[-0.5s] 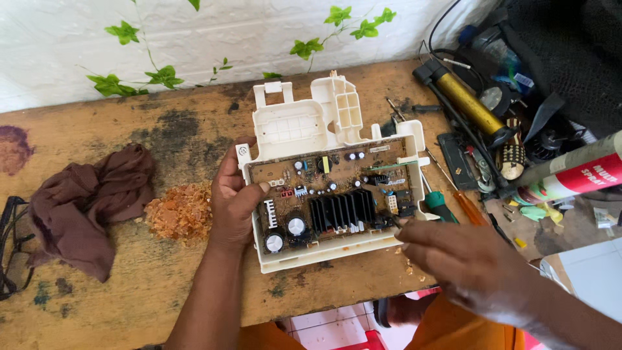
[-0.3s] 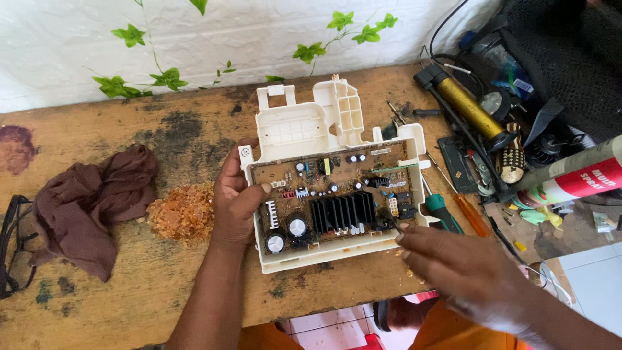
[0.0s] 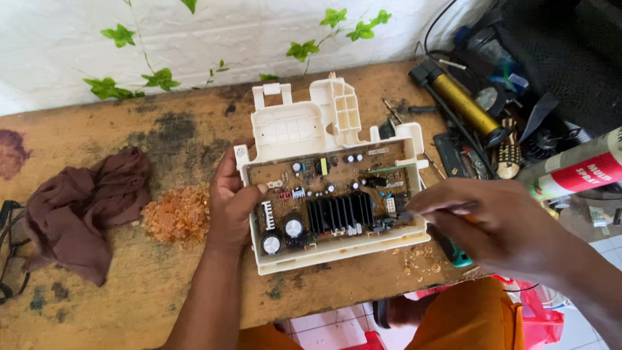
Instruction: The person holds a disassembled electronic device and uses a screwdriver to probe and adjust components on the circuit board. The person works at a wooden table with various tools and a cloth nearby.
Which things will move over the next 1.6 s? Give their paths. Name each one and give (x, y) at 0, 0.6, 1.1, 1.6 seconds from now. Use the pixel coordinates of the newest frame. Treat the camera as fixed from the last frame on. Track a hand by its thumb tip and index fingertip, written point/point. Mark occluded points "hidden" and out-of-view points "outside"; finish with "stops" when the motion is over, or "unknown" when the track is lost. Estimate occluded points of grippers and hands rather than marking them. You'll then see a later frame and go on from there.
small metal screwdriver: (412, 211) (401, 225) (391, 230) (390, 223)
right hand: (430, 218)/(414, 212) (438, 252)/(413, 248) (402, 283)/(396, 266) (400, 278)/(389, 263)

